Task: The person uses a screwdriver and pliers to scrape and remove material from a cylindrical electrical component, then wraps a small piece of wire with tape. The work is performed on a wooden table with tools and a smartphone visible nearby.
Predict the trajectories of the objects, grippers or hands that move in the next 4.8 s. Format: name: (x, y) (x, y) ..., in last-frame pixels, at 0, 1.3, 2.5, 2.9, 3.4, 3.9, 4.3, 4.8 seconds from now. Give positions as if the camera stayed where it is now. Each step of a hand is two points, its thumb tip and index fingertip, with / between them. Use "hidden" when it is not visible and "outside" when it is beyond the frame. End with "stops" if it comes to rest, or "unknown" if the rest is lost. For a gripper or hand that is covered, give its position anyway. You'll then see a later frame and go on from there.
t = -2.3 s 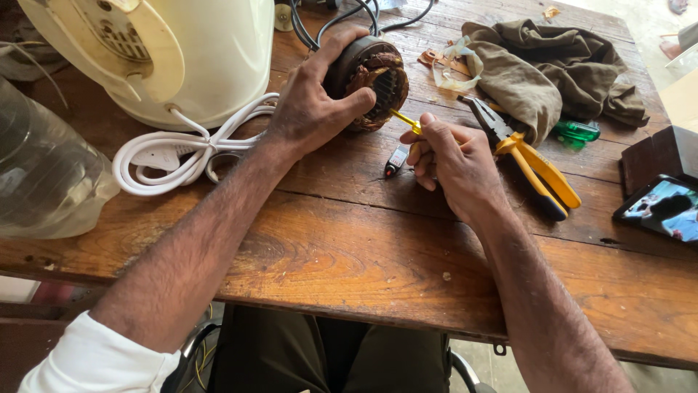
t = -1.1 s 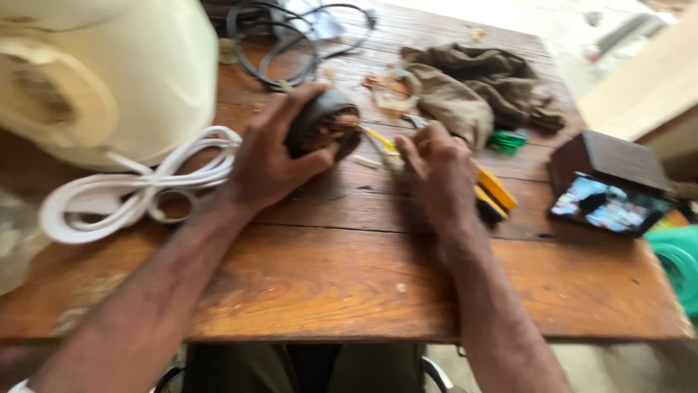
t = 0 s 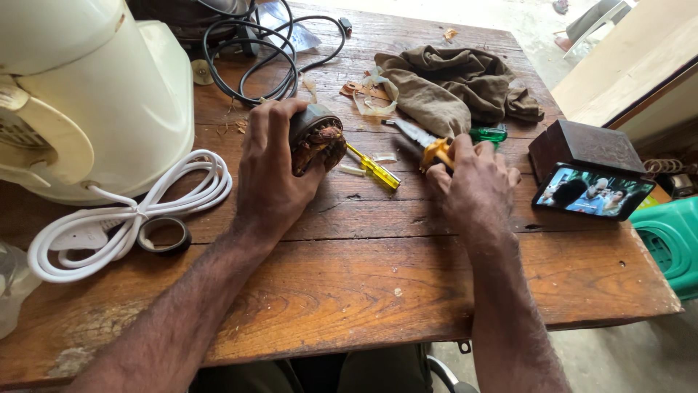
yellow-handled pliers: (434, 150) (392, 178) (383, 172) (378, 174) (376, 178) (376, 180) (382, 181) (387, 177)
left hand: (332, 154)/(303, 101) (345, 184)/(320, 98) (340, 178)/(320, 97) (342, 177)/(320, 98) (330, 165)/(317, 95) (335, 164)/(325, 97) (330, 169)/(318, 95) (340, 176)/(320, 97)
right hand: (427, 170)/(454, 154) (409, 195)/(424, 185) (400, 193)/(414, 179) (393, 200)/(409, 185) (390, 206)/(407, 183) (392, 206)/(399, 206) (394, 205)/(402, 206) (398, 207)/(408, 187)

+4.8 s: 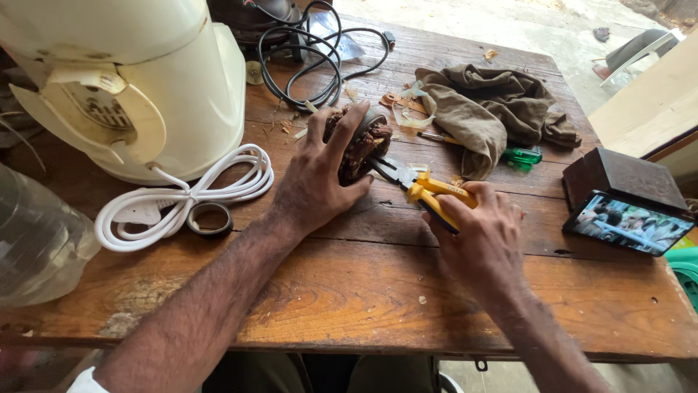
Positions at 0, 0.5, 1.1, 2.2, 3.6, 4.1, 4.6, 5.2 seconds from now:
yellow-handled pliers: (421, 187) (411, 187) (407, 189) (404, 191) (402, 190) (396, 192) stops
right hand: (425, 218)/(437, 199) (422, 219)/(434, 202) (409, 219)/(417, 220) (402, 217)/(416, 233) (403, 220)/(418, 234) (394, 224)/(414, 236) (392, 224)/(412, 237) (391, 225)/(407, 234)

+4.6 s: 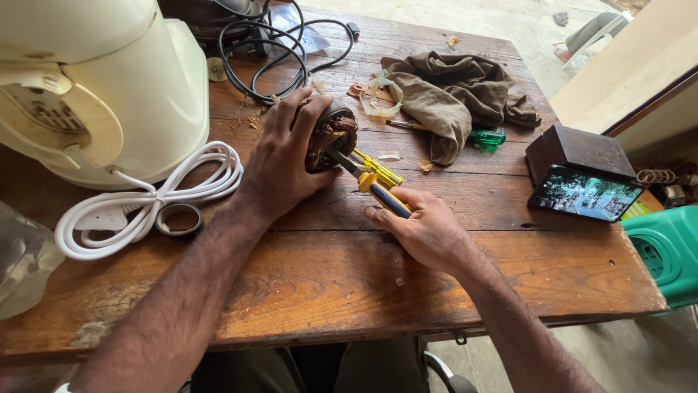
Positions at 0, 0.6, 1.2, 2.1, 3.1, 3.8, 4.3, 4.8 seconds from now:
copper-wound motor stator: (329, 135) (329, 135) (333, 134) (326, 134) (316, 134) (314, 141) stops
yellow-handled pliers: (369, 181) (368, 183) (347, 166) (361, 168) (360, 158) (387, 164) (396, 159) (413, 159)
left hand: (341, 173)/(328, 99) (343, 172)/(329, 97) (342, 170)/(335, 97) (308, 110)/(296, 85) (277, 114)/(262, 83) (241, 82)/(254, 78) (238, 84)/(243, 76) (246, 88)/(250, 80)
right hand: (368, 212)/(388, 224) (366, 213)/(384, 221) (344, 189)/(363, 198) (368, 192)/(385, 181) (364, 187)/(380, 174) (407, 183)/(411, 178) (418, 179)/(417, 171) (418, 180)/(436, 170)

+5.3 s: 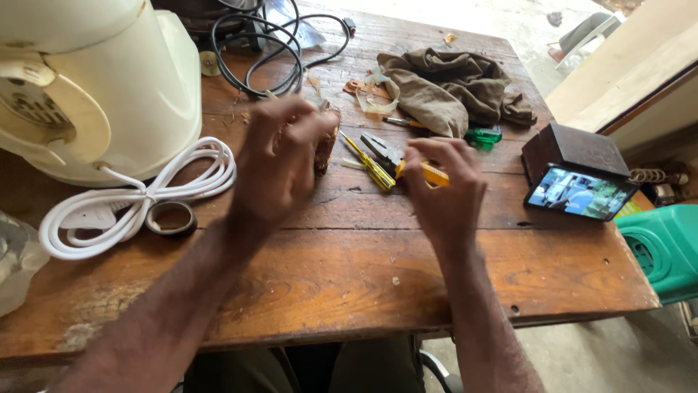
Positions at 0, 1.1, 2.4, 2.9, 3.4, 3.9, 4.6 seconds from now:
yellow-handled pliers: (409, 166) (437, 183) stops
small pale insulation strip: hidden (340, 135) (357, 149) (354, 145) (353, 144) (339, 149) (353, 138)
left hand: (310, 123)/(328, 120) (332, 150)/(349, 145) (339, 156)/(352, 149) (338, 154)/(351, 144) (335, 158)/(353, 147) (331, 160)/(340, 157) (343, 151)/(352, 143)
right hand: (409, 145)/(411, 139) (341, 151)/(345, 133) (343, 152)/(349, 140) (343, 154)/(352, 149) (344, 155)/(354, 157) (339, 161)/(346, 148) (356, 144)/(362, 135)

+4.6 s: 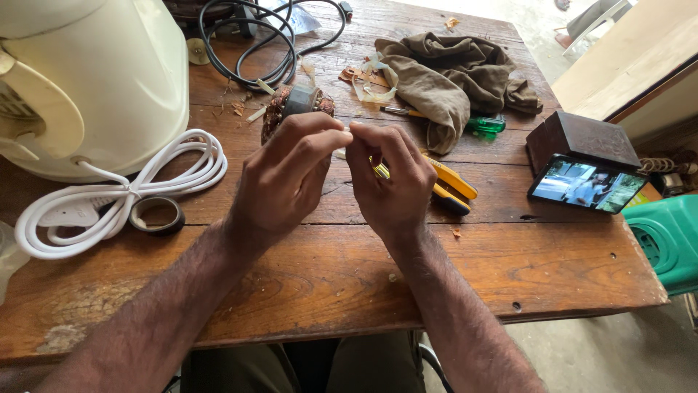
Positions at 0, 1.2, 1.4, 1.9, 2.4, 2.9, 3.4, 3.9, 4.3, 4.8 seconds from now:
left hand: (337, 142)/(346, 134) (343, 147)/(347, 129) (346, 151)/(348, 134) (332, 135)/(335, 119) (329, 131)/(332, 119) (342, 143)/(343, 134) (340, 146)/(337, 133) (345, 148)/(336, 134) (336, 139)/(329, 126) (332, 133)/(327, 123)
right hand: (351, 135)/(357, 125) (352, 138)/(355, 127) (350, 142)/(356, 134) (340, 147)/(346, 116) (335, 143)/(342, 117) (346, 138)/(349, 119) (341, 145)/(362, 117) (344, 145)/(363, 133) (338, 146)/(361, 133) (337, 144)/(353, 133)

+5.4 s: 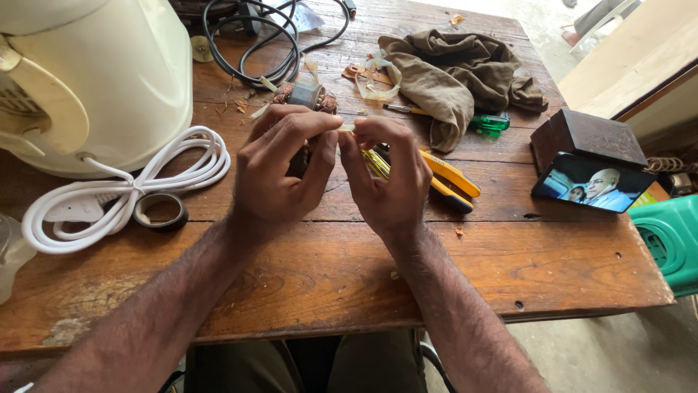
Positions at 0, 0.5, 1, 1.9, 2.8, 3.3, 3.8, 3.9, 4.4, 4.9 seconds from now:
small pale insulation strip: (346, 128) (346, 126) (345, 124) (349, 122) (342, 141) (345, 130) (345, 140) (344, 141) (349, 136) (348, 136)
left hand: (331, 133)/(333, 122) (334, 129)/(340, 108) (333, 135)/(340, 117) (327, 139)/(344, 115) (340, 146)/(351, 123) (337, 141)/(343, 118) (341, 148)/(344, 123) (340, 148)/(342, 122) (345, 149)/(347, 127) (345, 147)/(349, 125)
right hand: (343, 138)/(364, 123) (345, 133)/(369, 118) (347, 131)/(358, 115) (351, 129)/(362, 120) (354, 131)/(362, 124) (348, 136)/(358, 126) (346, 138)/(360, 132) stops

